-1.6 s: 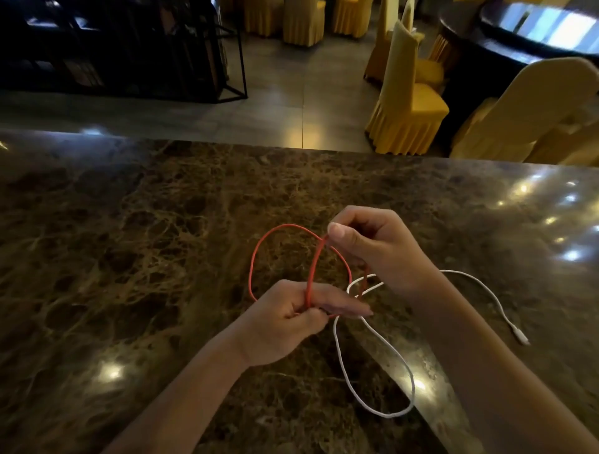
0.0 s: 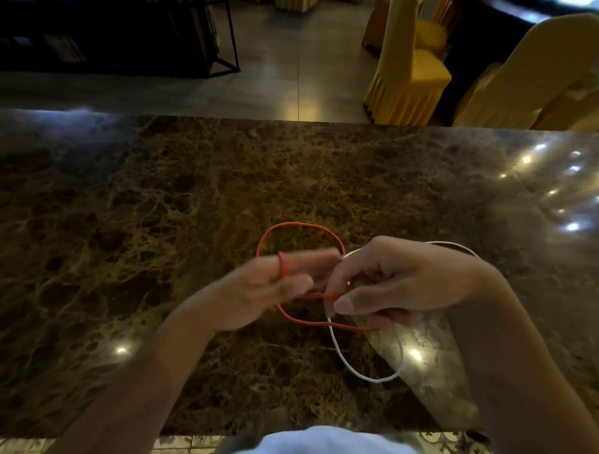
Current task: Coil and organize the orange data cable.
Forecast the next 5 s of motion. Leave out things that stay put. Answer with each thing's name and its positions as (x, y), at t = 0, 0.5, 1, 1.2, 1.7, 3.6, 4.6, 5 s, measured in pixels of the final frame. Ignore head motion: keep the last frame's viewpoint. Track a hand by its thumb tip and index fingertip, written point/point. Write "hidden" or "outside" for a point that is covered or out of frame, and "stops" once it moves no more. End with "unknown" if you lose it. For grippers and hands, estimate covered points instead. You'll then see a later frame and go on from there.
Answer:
orange data cable: (299, 295) (277, 302) (294, 275) (274, 258) (271, 261) (253, 213) (297, 280) (263, 208)
left hand: (310, 283)/(334, 259) (294, 332)/(315, 322) (322, 309)/(354, 275) (317, 266)/(340, 227) (285, 248)/(299, 229) (170, 203)/(216, 242) (330, 285)/(352, 321) (297, 209)/(324, 191)
right hand: (338, 298)/(333, 307) (302, 305)/(318, 309) (291, 267)/(301, 280) (289, 268)/(303, 302) (278, 286)/(294, 312) (296, 284)/(283, 251) (270, 230)/(285, 243) (273, 264)/(281, 295)

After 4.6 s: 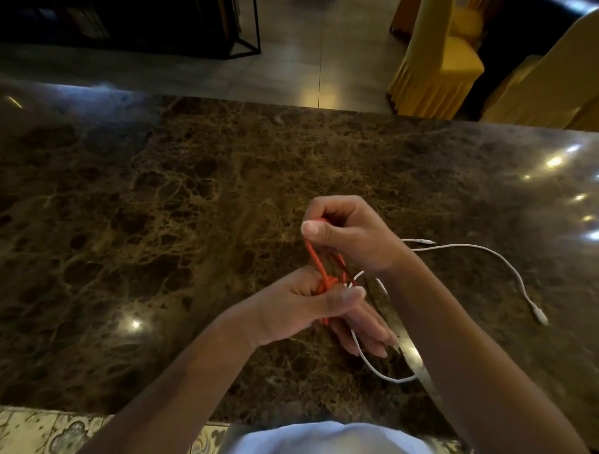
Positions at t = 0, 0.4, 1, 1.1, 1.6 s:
orange data cable: (326, 279) (294, 201) (266, 206) (266, 205) (255, 194)
left hand: (365, 288)/(382, 326) (344, 207)/(363, 188) (225, 153)/(301, 175) (196, 144)/(305, 173) (187, 147)/(284, 158)
right hand: (299, 224)/(314, 239) (297, 259)/(303, 290) (321, 247)/(338, 275) (322, 238)/(335, 264) (301, 266)/(314, 286)

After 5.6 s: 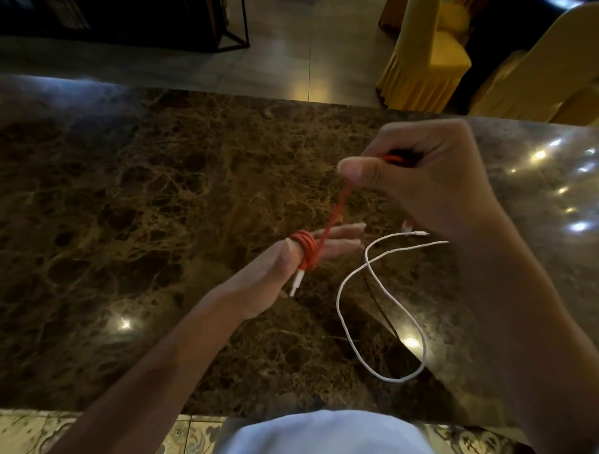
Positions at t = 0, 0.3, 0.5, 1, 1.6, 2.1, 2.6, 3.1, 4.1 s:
orange data cable: hidden (340, 260) (311, 231) (288, 202) (269, 202) (282, 208) (308, 216) (311, 215) (304, 208)

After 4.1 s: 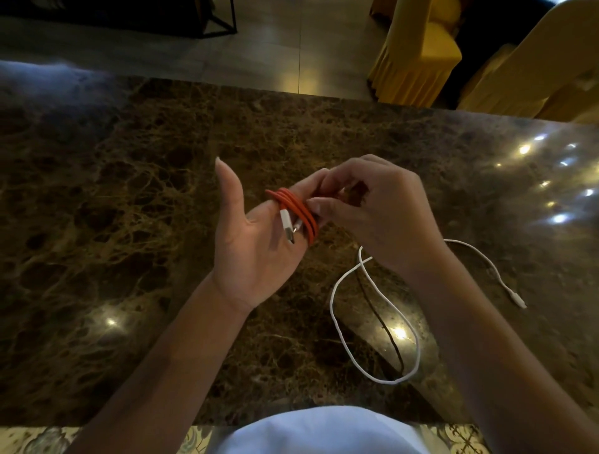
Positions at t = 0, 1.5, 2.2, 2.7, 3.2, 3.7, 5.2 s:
orange data cable: (298, 212) (286, 203) (284, 205) (285, 204) (283, 218) (290, 220) (295, 254)
left hand: (233, 163)/(340, 176) (209, 166)/(309, 171) (216, 169)/(306, 176) (222, 177)/(307, 183) (223, 186)/(303, 197) (276, 185)/(300, 177) (300, 198)/(328, 242)
right hand: (315, 201)/(324, 187) (327, 209)/(318, 190) (289, 229)/(291, 193) (284, 233)/(279, 205) (290, 262)/(282, 251) (335, 218)/(326, 237) (301, 239)/(311, 257)

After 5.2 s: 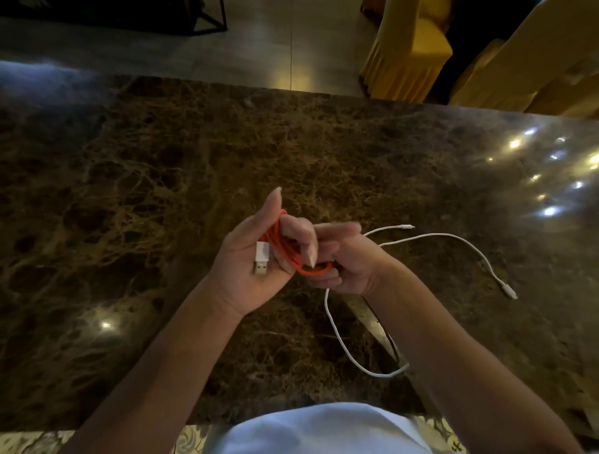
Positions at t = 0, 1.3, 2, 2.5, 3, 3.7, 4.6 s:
orange data cable: (288, 251) (279, 229) (289, 242) (292, 250) (288, 243) (262, 226) (287, 233)
left hand: (292, 194)/(321, 237) (229, 185)/(286, 209) (242, 201)/(309, 204) (282, 202)/(327, 217) (244, 199)/(307, 210) (231, 195)/(297, 211) (255, 197)/(310, 206)
right hand: (294, 236)/(305, 254) (282, 261)/(316, 290) (319, 229)/(314, 223) (314, 238)/(297, 243) (302, 234)/(292, 235) (267, 258)/(264, 246) (288, 257)/(293, 227)

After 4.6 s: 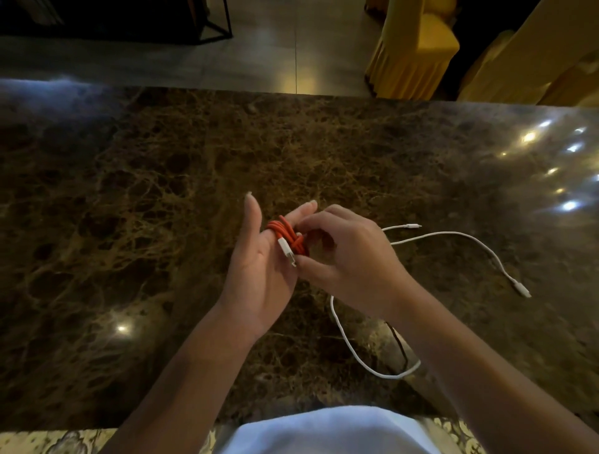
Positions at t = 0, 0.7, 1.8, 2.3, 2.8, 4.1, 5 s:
orange data cable: (289, 235) (292, 227) (280, 225) (295, 264) (317, 293) (305, 270) (294, 265)
left hand: (256, 201)/(312, 207) (285, 203)/(309, 195) (267, 198)/(307, 195) (302, 227)/(333, 250) unknown
right hand: (290, 259)/(296, 228) (290, 241)/(288, 219) (291, 248)/(298, 217) (300, 216)/(298, 258) (305, 247)/(309, 266) (305, 207)/(323, 244) (284, 203)/(297, 245)

